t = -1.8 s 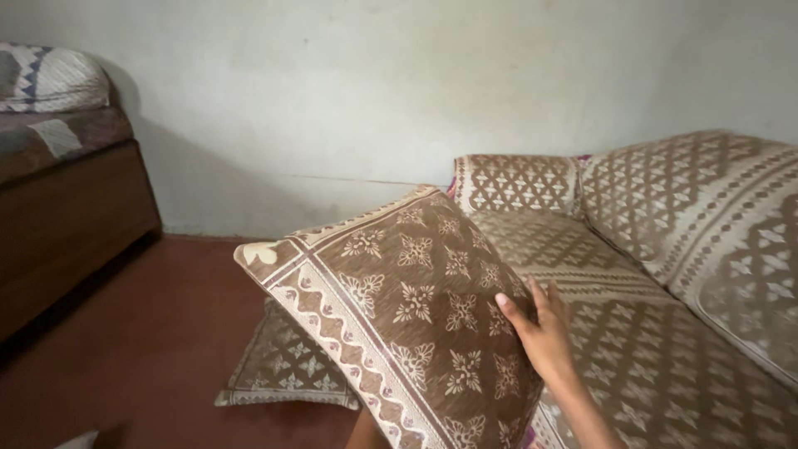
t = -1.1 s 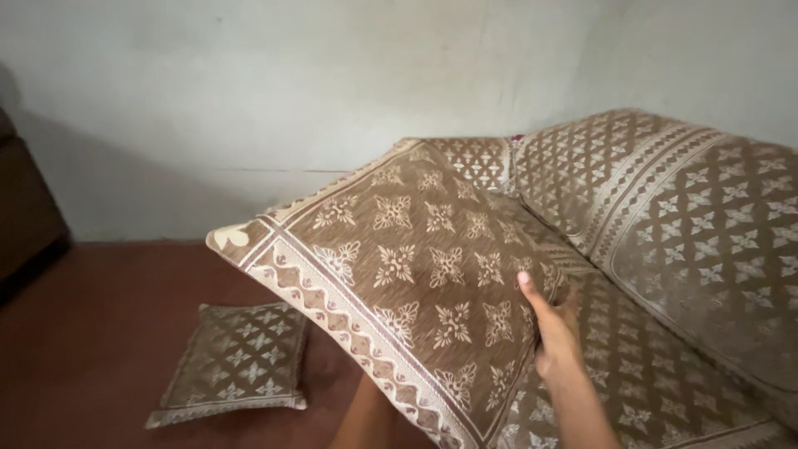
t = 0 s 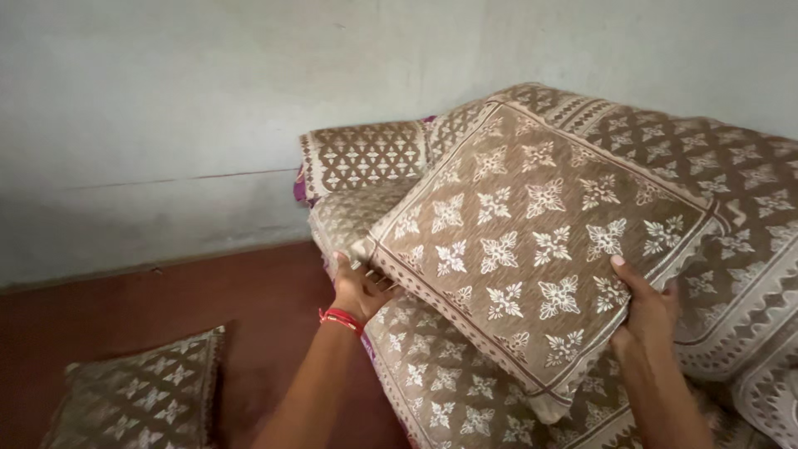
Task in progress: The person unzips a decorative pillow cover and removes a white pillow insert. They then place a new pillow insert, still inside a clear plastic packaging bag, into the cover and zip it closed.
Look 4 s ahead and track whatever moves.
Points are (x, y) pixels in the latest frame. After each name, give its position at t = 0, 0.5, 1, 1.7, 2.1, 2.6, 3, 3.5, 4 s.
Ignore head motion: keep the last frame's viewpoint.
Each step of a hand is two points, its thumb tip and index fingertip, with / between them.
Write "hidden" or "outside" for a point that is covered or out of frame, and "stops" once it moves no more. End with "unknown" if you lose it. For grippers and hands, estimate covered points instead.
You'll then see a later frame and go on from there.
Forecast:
brown patterned cushion: (530, 243) (561, 215) (570, 186) (556, 209) (558, 202) (564, 211) (568, 206) stops
left hand: (339, 255)/(374, 261) (442, 238)/(445, 240) (505, 257)/(491, 244) (524, 263)/(498, 251) (522, 255)/(505, 247) (528, 277)/(510, 265) (503, 265)/(482, 246) (447, 280)/(431, 254) (364, 309)/(346, 272)
right hand: (616, 264)/(646, 248) (629, 231)/(693, 230) (614, 166)/(666, 141) (597, 241)/(640, 219) (627, 209)/(627, 194) (628, 242)/(636, 204) (595, 237)/(604, 200) (553, 253)/(569, 209) (493, 277)/(506, 224)

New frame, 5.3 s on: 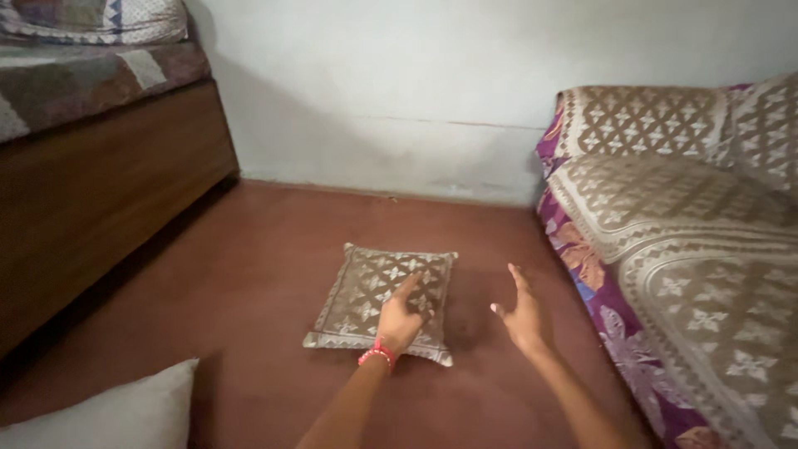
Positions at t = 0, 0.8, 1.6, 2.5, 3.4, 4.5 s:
brown patterned zippered cushion cover: (384, 299) (384, 299) (395, 297) (415, 360) (418, 369) (405, 345)
left hand: (430, 312)/(418, 272) (367, 338)/(378, 302) (365, 358)/(376, 319) (344, 369)/(337, 343) (390, 386)/(375, 386) (399, 316)/(393, 334)
right hand: (492, 304)/(514, 262) (443, 337)/(448, 300) (430, 374)/(424, 346) (495, 413)/(484, 416) (428, 399)/(442, 353) (442, 377)/(458, 347)

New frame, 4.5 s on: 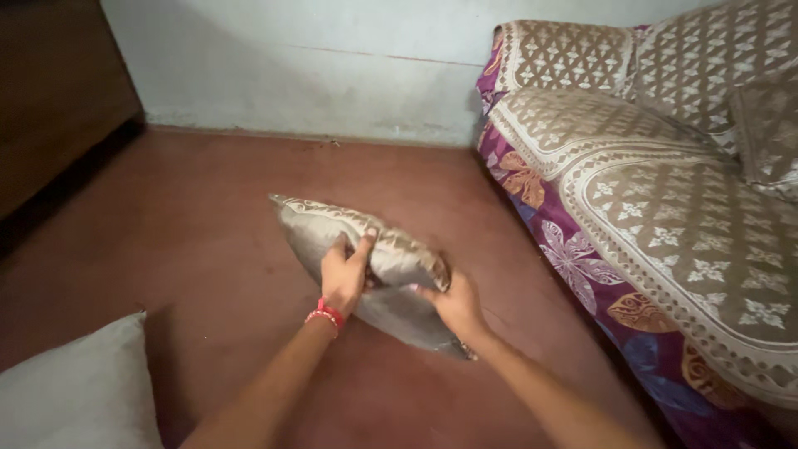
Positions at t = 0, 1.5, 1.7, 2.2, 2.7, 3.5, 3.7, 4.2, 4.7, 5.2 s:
brown patterned zippered cushion cover: (372, 272) (383, 364) (387, 356) (383, 349) (383, 350) (383, 351) (385, 353) (385, 349) (372, 343) (374, 346)
left hand: (371, 235)/(364, 256) (337, 365)/(324, 332) (300, 393)/(300, 375) (302, 422)/(302, 419) (300, 432)/(307, 420) (308, 428)/(312, 421) (306, 430)/(314, 425) (302, 421)/(302, 420) (274, 413)/(258, 398) (292, 403)/(283, 374)
right hand: (414, 289)/(426, 262) (408, 396)/(394, 334) (415, 380)/(398, 325) (385, 383)/(362, 368) (322, 447)/(320, 423) (305, 446)/(311, 448) (303, 446)/(313, 448) (306, 432)/(321, 422) (376, 356)/(390, 364) (430, 337)/(437, 344)

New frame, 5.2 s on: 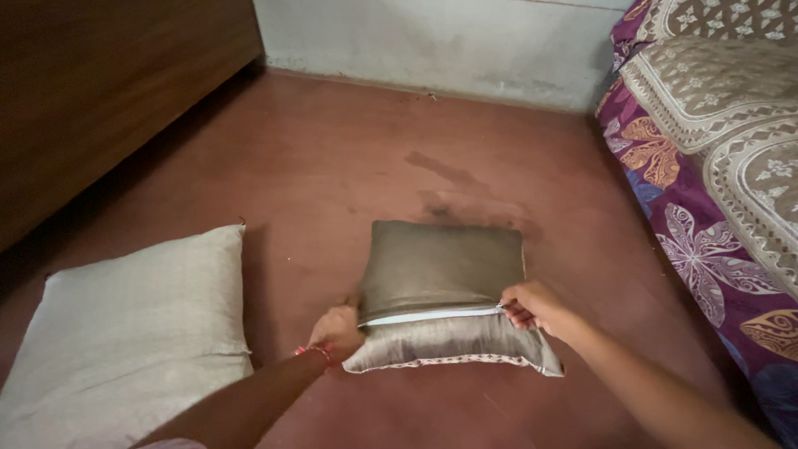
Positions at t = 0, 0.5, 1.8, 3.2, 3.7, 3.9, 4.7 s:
brown patterned zippered cushion cover: (445, 294) (444, 291) (449, 291) (445, 296) (431, 297) (425, 301) (420, 298)
pillow insert in white plastic bag: hidden hidden (460, 322) (446, 324) (430, 339) (413, 322) (387, 325)
left hand: (361, 329)/(357, 303) (446, 310)/(451, 304) (425, 321)/(409, 289) (383, 353)/(381, 339) (367, 344)/(362, 330) (352, 324)/(352, 317) (368, 347)/(353, 352)
right hand: (503, 300)/(510, 308) (502, 306)/(507, 313) (451, 351)/(433, 345) (395, 357)/(387, 325) (399, 330)/(401, 325) (417, 293)/(413, 293) (446, 311)/(443, 296)

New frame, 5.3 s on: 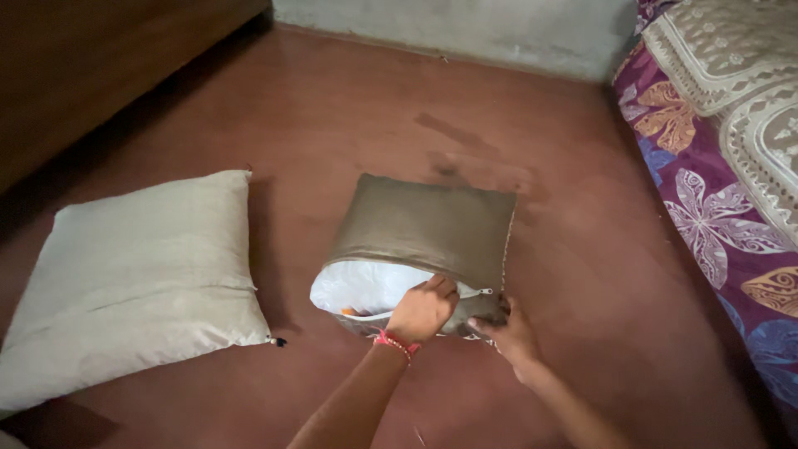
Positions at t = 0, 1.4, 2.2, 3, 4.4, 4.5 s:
brown patterned zippered cushion cover: (424, 252) (422, 258) (436, 270) (433, 272) (422, 276) (423, 278)
pillow insert in white plastic bag: (380, 287) (383, 291) (416, 307) (418, 336) (519, 281) (520, 280)
left hand: (446, 306)/(450, 299) (438, 291)/(452, 275) (459, 291)/(463, 274) (356, 260)/(341, 265) (328, 256)/(326, 260) (319, 261)/(319, 264)
right hand: (473, 324)/(495, 304) (506, 316)/(504, 320) (518, 317)/(527, 319) (406, 349)/(409, 320) (505, 303)/(496, 282) (543, 292)/(547, 262)

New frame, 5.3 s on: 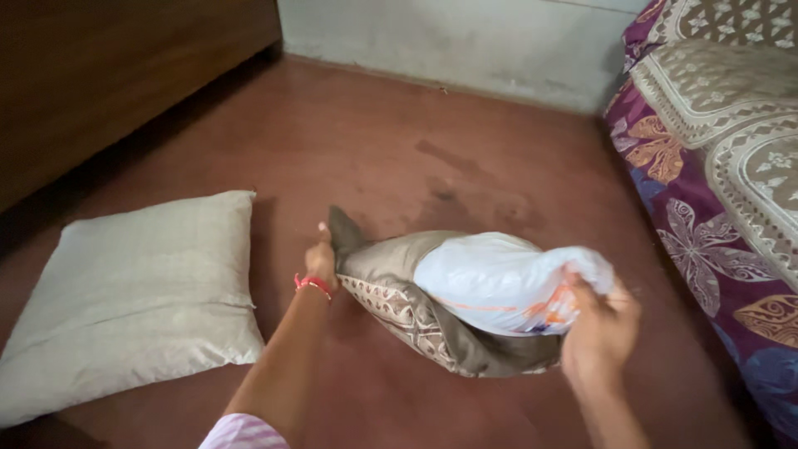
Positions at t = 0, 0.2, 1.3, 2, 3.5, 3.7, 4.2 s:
brown patterned zippered cushion cover: (418, 299) (417, 298) (422, 249) (439, 232) (436, 236) (433, 243) (432, 254)
pillow insert in white plastic bag: (505, 284) (499, 281) (461, 310) (457, 324) (450, 313) (456, 323) (452, 337)
left hand: (322, 226)/(329, 246) (314, 240)/(330, 262) (390, 280)/(370, 271) (379, 249)/(376, 233) (389, 271)/(387, 251) (392, 290)/(388, 255) (381, 293)/(375, 281)
right hand: (577, 273)/(582, 261) (555, 260)/(556, 250) (444, 277)/(440, 274) (497, 272)/(487, 273) (460, 293)/(444, 267) (459, 297)/(443, 277) (443, 327)/(426, 311)

